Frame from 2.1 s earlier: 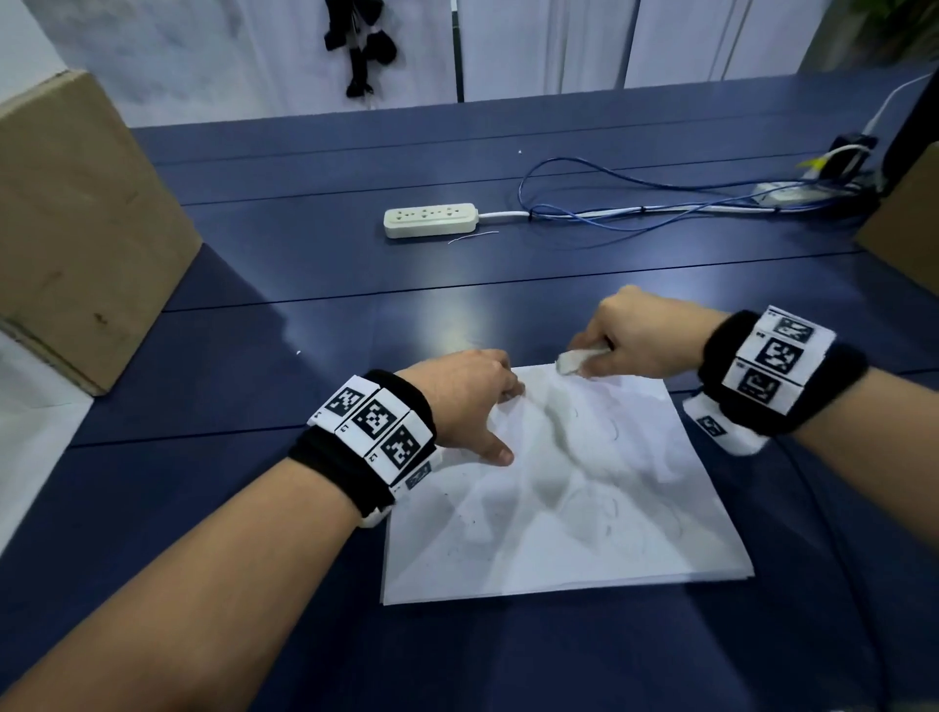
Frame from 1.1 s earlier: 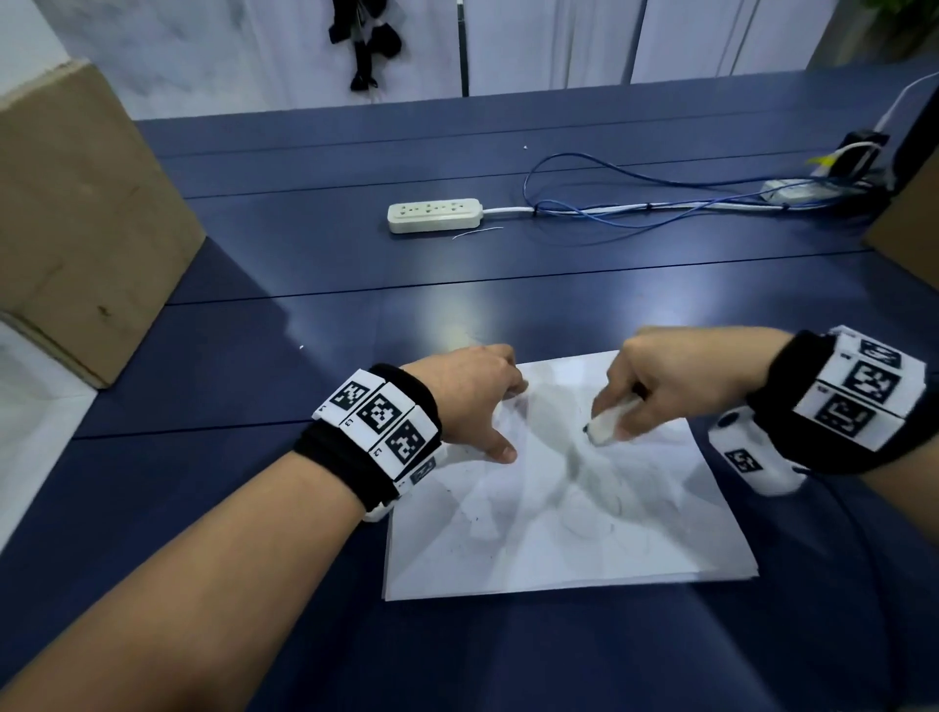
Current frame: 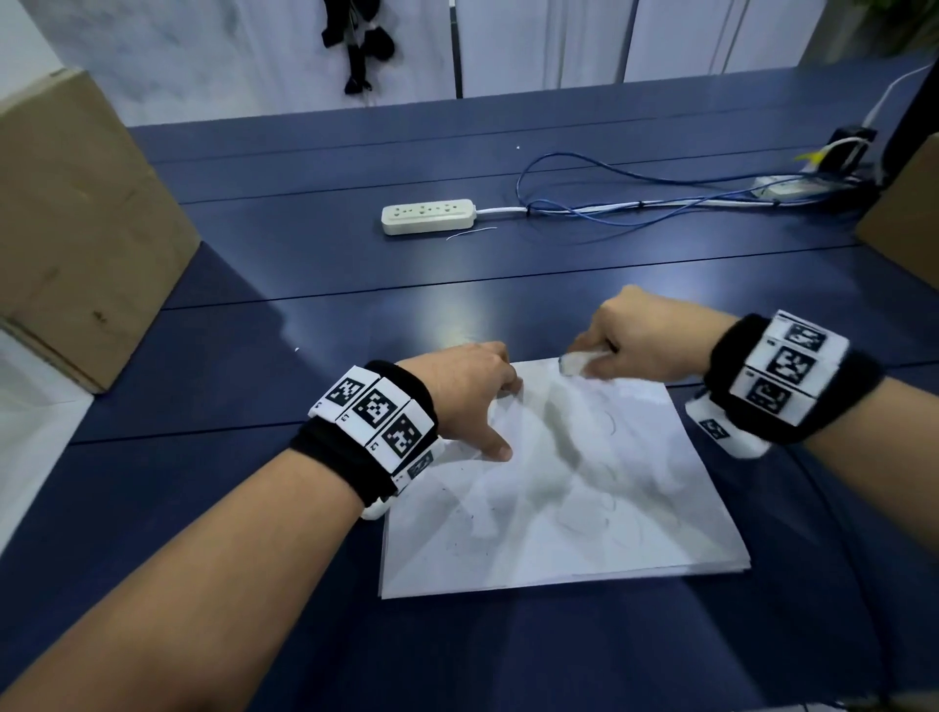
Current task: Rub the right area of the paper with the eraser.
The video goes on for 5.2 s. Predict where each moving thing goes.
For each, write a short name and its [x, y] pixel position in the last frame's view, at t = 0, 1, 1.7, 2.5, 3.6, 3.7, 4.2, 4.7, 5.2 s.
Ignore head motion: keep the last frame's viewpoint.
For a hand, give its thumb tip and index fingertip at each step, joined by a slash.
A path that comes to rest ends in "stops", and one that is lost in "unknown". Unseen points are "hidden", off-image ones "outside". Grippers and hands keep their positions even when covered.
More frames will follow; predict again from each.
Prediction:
white eraser: [581, 361] [614, 432] [590, 358] [591, 360] [625, 428] [622, 423] [600, 374] [600, 361] [607, 358]
left hand: [509, 451]/[508, 396] [507, 451]/[515, 388] [510, 450]/[522, 384] [512, 450]/[539, 382] [509, 450]/[536, 378] [509, 451]/[535, 377] [511, 450]/[539, 377] stops
right hand: [581, 368]/[561, 360] [615, 440]/[586, 427] [583, 364]/[570, 355] [586, 369]/[573, 360] [628, 435]/[596, 421] [625, 432]/[595, 416] [601, 383]/[582, 370] [592, 370]/[580, 359] [603, 370]/[585, 359]

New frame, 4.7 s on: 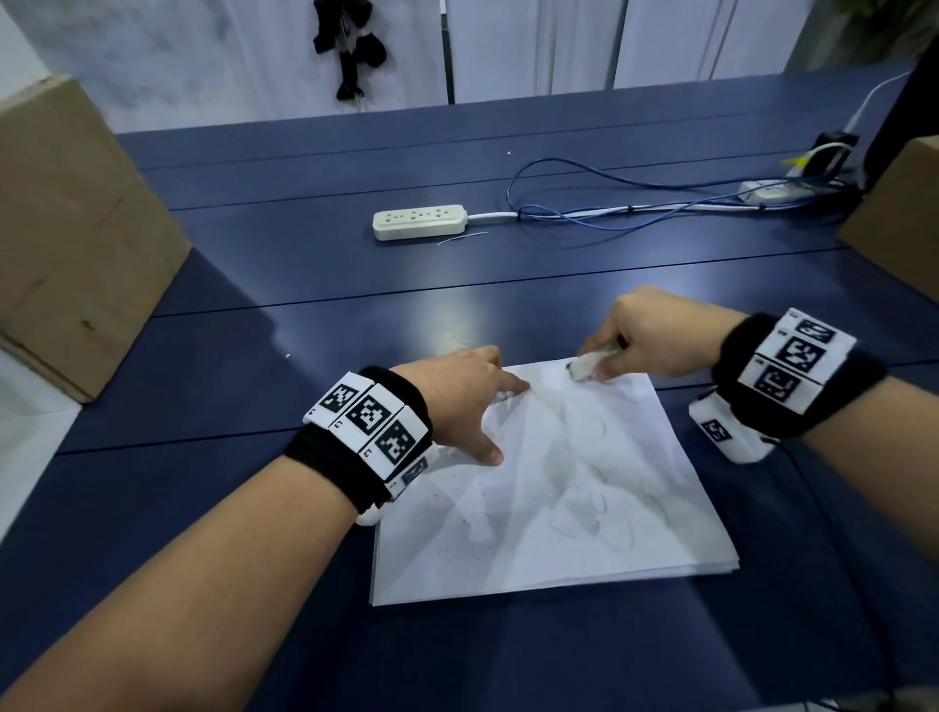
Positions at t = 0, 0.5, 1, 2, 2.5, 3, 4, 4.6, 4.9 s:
white eraser: [590, 364] [597, 361] [603, 401] [615, 417] [606, 367] [606, 361] [626, 425] [611, 355] [615, 378]
right hand: [582, 374]/[571, 362] [593, 373]/[575, 363] [612, 410]/[586, 395] [612, 424]/[591, 411] [594, 375]/[587, 367] [603, 372]/[590, 364] [627, 436]/[602, 424] [608, 363]/[595, 354] [608, 387]/[601, 379]

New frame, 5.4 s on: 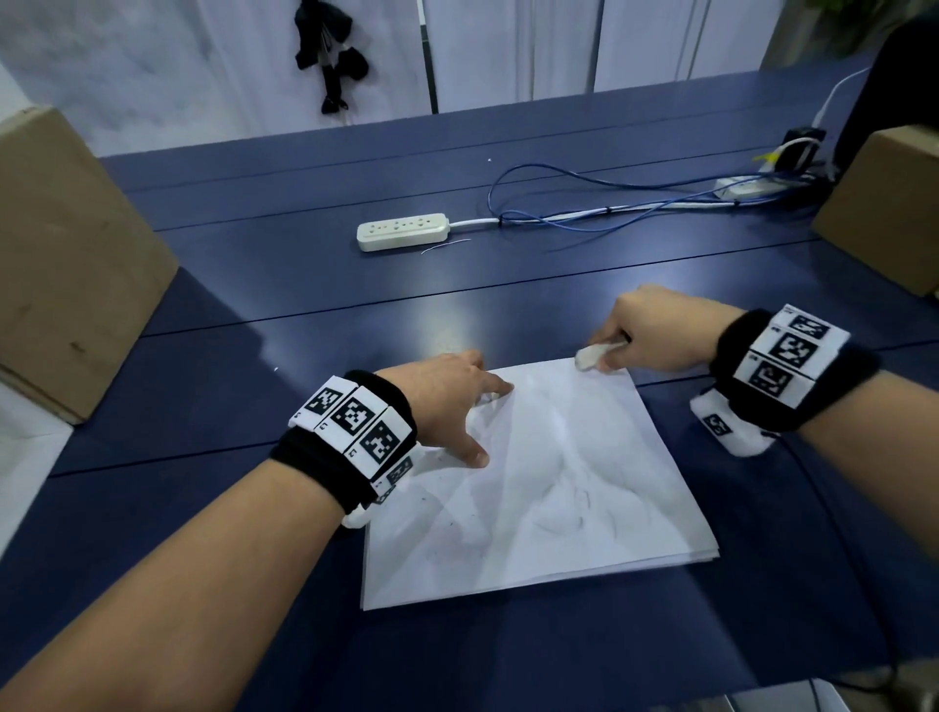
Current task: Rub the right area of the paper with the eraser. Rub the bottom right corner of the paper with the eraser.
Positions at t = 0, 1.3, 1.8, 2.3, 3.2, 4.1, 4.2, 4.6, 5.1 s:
white eraser: [596, 354] [611, 422] [615, 428] [551, 473] [546, 516] [544, 465] [544, 505] [555, 500] [568, 545]
left hand: [490, 457]/[514, 382] [485, 464]/[495, 412] [493, 536]/[489, 467] [495, 538]/[491, 465] [497, 537]/[490, 467] [499, 537]/[492, 463] [498, 536]/[489, 466] stops
right hand: [592, 364]/[581, 356] [603, 430]/[600, 426] [606, 432]/[602, 432] [560, 497]/[557, 468] [561, 514]/[558, 520] [560, 467]/[527, 462] [565, 511]/[529, 508] [570, 508]/[539, 499] [584, 550]/[543, 544]

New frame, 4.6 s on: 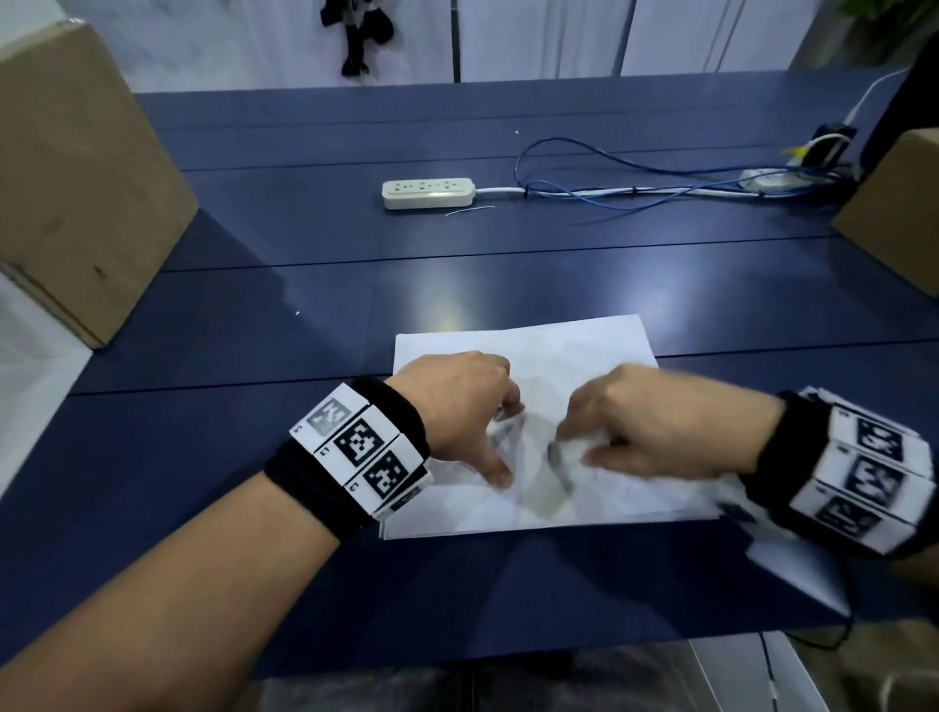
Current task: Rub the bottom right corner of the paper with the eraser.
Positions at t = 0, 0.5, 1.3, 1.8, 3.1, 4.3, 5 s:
white eraser: [574, 449] [585, 490] [589, 493] [597, 487] [599, 444] [624, 477] [626, 482]
right hand: [588, 457]/[557, 448] [601, 494]/[560, 488] [606, 492]/[565, 483] [604, 483]/[567, 478] [610, 440]/[574, 433] [629, 473]/[595, 472] [642, 485]/[603, 478]

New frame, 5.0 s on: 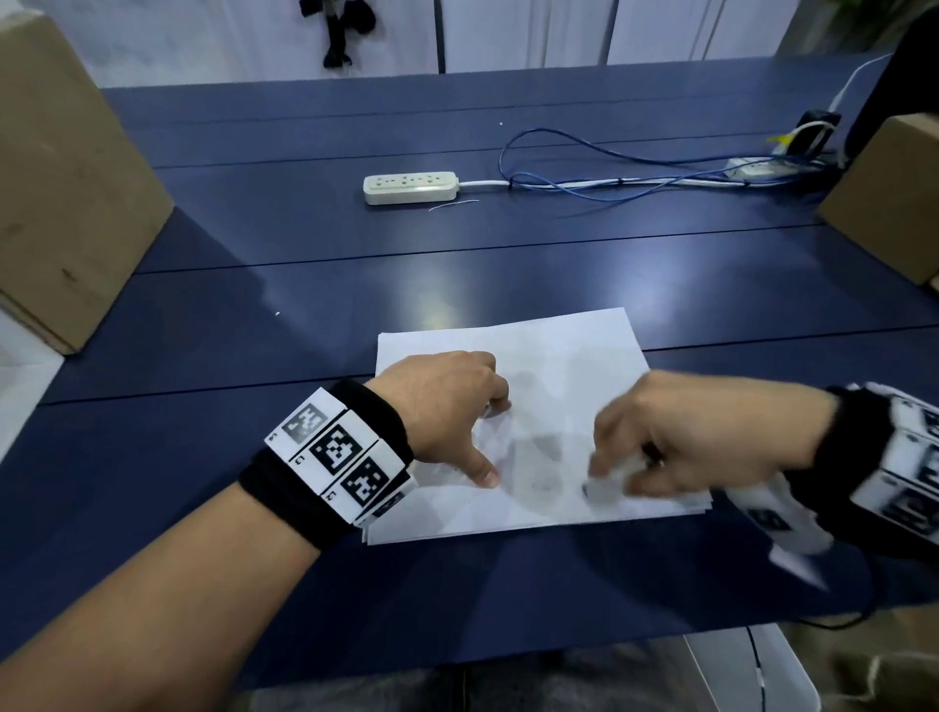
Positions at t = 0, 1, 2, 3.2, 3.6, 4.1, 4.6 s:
white eraser: [610, 480] [593, 434] [595, 393] [595, 388] [600, 392] [598, 379] [598, 403]
left hand: [501, 481]/[497, 416] [499, 478]/[494, 414] [520, 483]/[513, 409] [517, 483]/[512, 424] [517, 484]/[507, 421] [521, 484]/[512, 417] [545, 476]/[527, 415]
right hand: [627, 482]/[588, 476] [607, 437]/[572, 425] [598, 398]/[575, 385] [593, 400]/[578, 390] [597, 405]/[583, 391] [598, 391]/[591, 385] [607, 407]/[582, 395]

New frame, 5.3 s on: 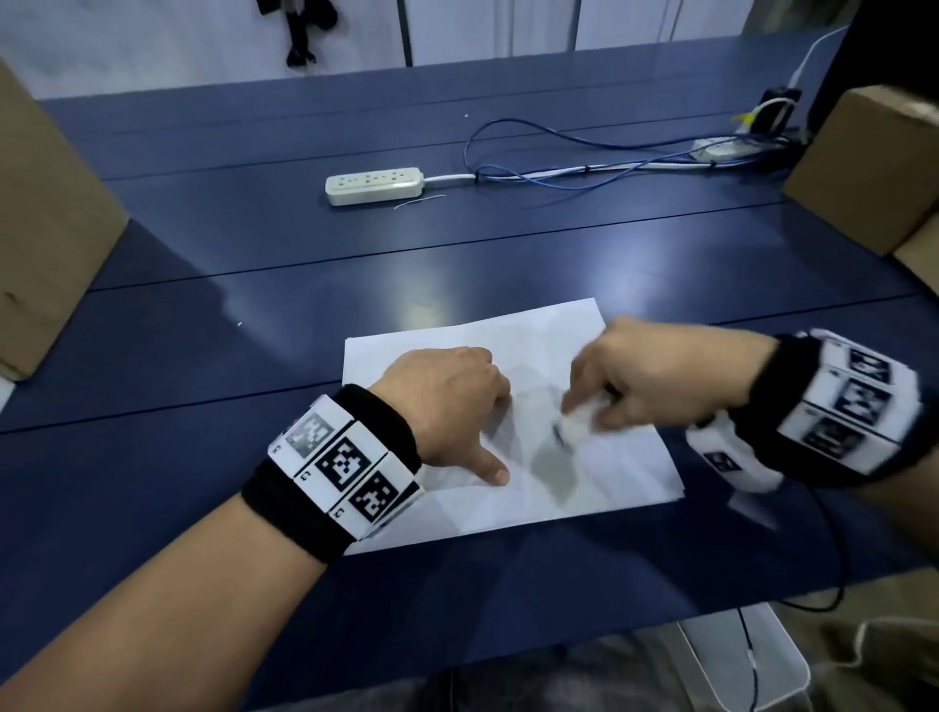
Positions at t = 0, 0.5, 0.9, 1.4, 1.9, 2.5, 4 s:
white eraser: [580, 421] [572, 374] [590, 399] [585, 374] [600, 425] [606, 447] [614, 404]
left hand: [515, 477]/[501, 408] [516, 476]/[502, 408] [516, 477]/[501, 412] [516, 476]/[503, 409] [515, 478]/[496, 412] [513, 478]/[497, 410] [534, 471]/[522, 411]
right hand: [589, 422]/[557, 413] [571, 386]/[557, 378] [589, 411]/[574, 400] [587, 382]/[579, 376] [613, 431]/[584, 424] [615, 448]/[589, 440] [626, 408]/[604, 405]

